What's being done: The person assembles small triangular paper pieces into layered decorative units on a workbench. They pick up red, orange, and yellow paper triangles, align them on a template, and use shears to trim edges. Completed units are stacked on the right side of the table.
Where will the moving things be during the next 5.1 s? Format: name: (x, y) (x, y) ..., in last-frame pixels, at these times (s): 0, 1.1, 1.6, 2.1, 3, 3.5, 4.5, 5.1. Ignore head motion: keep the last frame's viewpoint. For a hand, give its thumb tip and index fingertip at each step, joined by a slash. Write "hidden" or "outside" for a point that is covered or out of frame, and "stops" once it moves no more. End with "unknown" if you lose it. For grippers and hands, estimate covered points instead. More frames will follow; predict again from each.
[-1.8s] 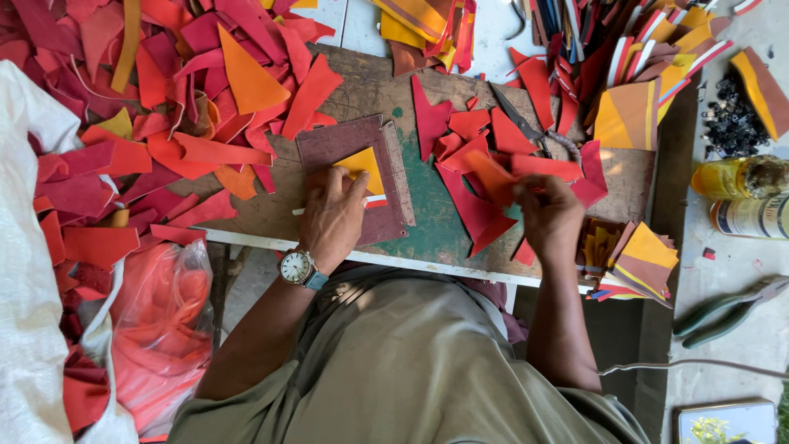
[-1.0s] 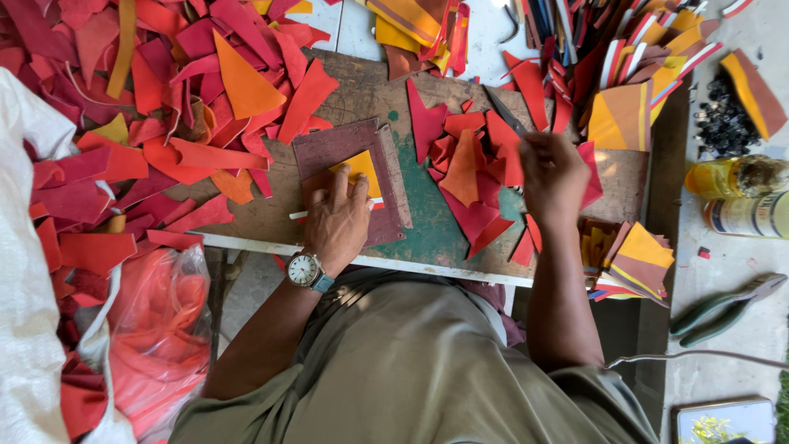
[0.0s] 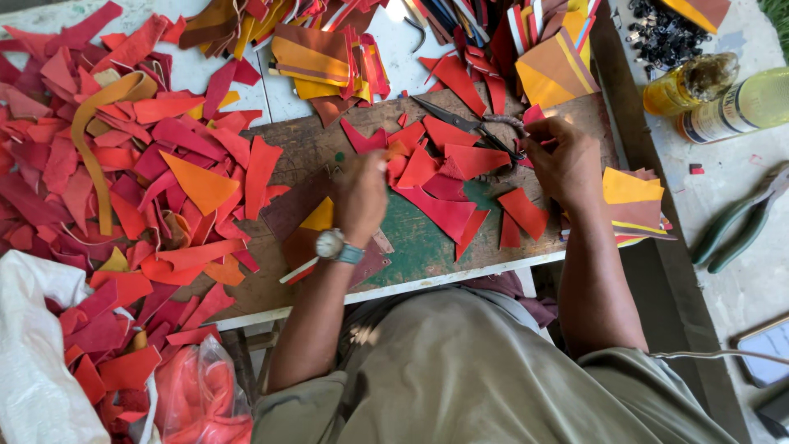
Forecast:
long crimson scrap: (530, 138) (528, 153) (528, 153) (528, 153) (528, 153) (528, 153) (526, 150) (564, 131)
red four-sided scrap: (524, 212) (524, 212) (524, 212) (381, 186) (364, 217) (345, 212) (454, 230) (454, 230)
red tapered scrap: (476, 160) (415, 144) (448, 183) stops
left hand: (383, 164)/(384, 156) (380, 221)/(381, 186) (366, 182)/(366, 166) (387, 191)/(380, 176) (327, 243)/(319, 225) (330, 247)/(326, 224) stops
right hand: (524, 140)/(530, 129) (426, 164)/(431, 145) (477, 129)/(469, 114) (458, 219)/(458, 191) (368, 210)/(369, 195) (346, 208)/(346, 190) (539, 177)/(534, 157) (563, 131)/(577, 120)

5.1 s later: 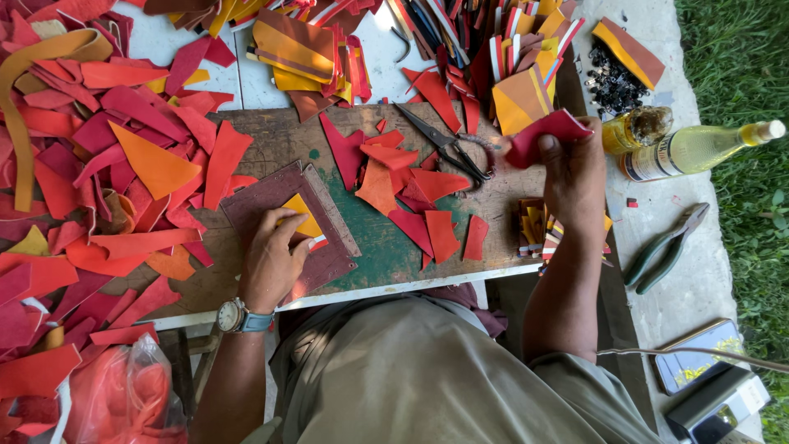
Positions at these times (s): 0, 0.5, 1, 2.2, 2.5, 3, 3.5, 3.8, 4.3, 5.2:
long crimson scrap: (544, 138) (412, 171) (305, 200) (279, 190) (276, 188) (256, 193) (361, 190) (313, 193) (286, 195) (283, 223)
left hand: (311, 242)/(304, 215) (326, 218)/(323, 201) (294, 171)/(287, 149) (285, 151)/(284, 122) (287, 155)/(280, 123) (314, 162)/(313, 142) (257, 157)/(247, 139) (217, 199)/(208, 188) (196, 214)/(189, 208) (223, 218)/(223, 205)
right hand: (543, 138)/(555, 130) (429, 139)/(429, 129) (348, 210)/(361, 201) (335, 217)/(320, 208) (347, 222)/(320, 215) (335, 196)/(346, 170) (438, 165)/(438, 170) (386, 168)/(390, 164) (375, 169)/(377, 161) (373, 173)/(381, 165)

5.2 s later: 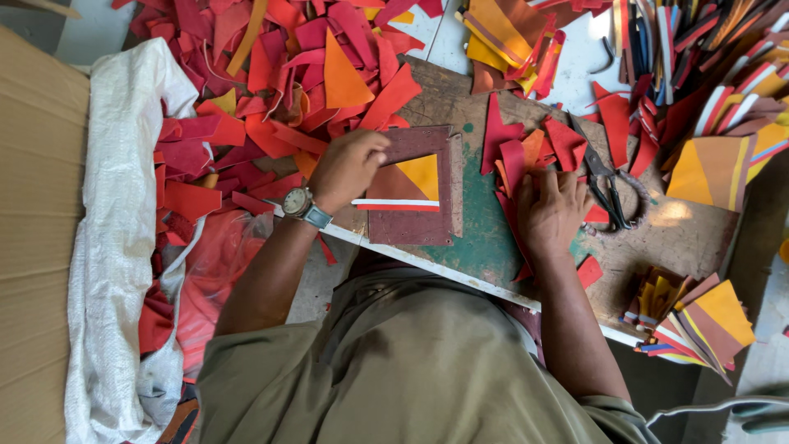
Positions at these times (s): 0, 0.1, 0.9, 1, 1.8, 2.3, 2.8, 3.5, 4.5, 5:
yellow and brown patchwork piece with red-white stripe: (404, 184) (418, 185) (411, 187) (406, 186) (410, 186) (408, 186) (406, 187) (408, 185) (421, 185) (417, 183)
left hand: (386, 157)/(391, 147) (405, 175)/(422, 165) (378, 183)/(371, 168) (371, 184)/(363, 170) (373, 181)/(359, 151) (375, 180)/(359, 150) (376, 181)/(357, 159) (378, 179)/(358, 179) (443, 224)/(446, 189) (445, 218)/(442, 187)
right hand: (528, 177)/(539, 173) (529, 178)/(539, 173) (453, 203)/(471, 155) (455, 212)/(465, 174) (454, 221)/(444, 195) (454, 223)/(438, 197) (454, 232)/(446, 217) (455, 229)/(449, 218) (456, 235)/(462, 183) (531, 216)/(529, 195)

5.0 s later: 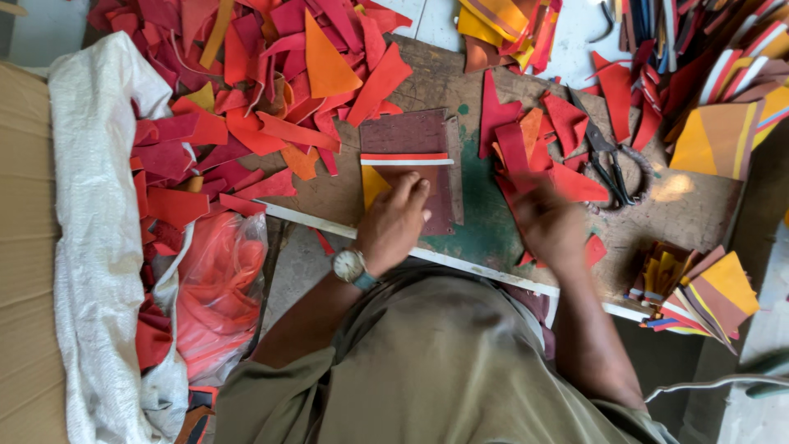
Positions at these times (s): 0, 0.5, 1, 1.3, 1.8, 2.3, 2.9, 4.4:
yellow and brown patchwork piece with red-white stripe: (397, 176) (401, 185) (418, 167) (445, 162) (482, 132) (539, 129) (539, 138) (395, 170)
black shears with wrapped handles: (602, 144) (604, 143) (638, 138) (705, 157) (716, 100) (598, 164) (585, 169) (594, 153)
red tapered scrap: (577, 185) (577, 185) (608, 176) (651, 243) (618, 175) (618, 175) (618, 175) hidden
left hand: (428, 211)/(423, 179) (424, 166)/(416, 151) (441, 136)/(443, 132) (472, 126)/(474, 114) (509, 105)/(506, 93) (579, 88)/(572, 61) (590, 109)/(582, 80) (415, 157)/(419, 139)
right hand: (517, 203)/(515, 181) (586, 170)/(618, 145) (611, 173)/(626, 163) (651, 148)/(678, 154) (654, 106)/(684, 91) (546, 180)/(543, 185) (541, 167)/(539, 188) (441, 224)/(435, 183)

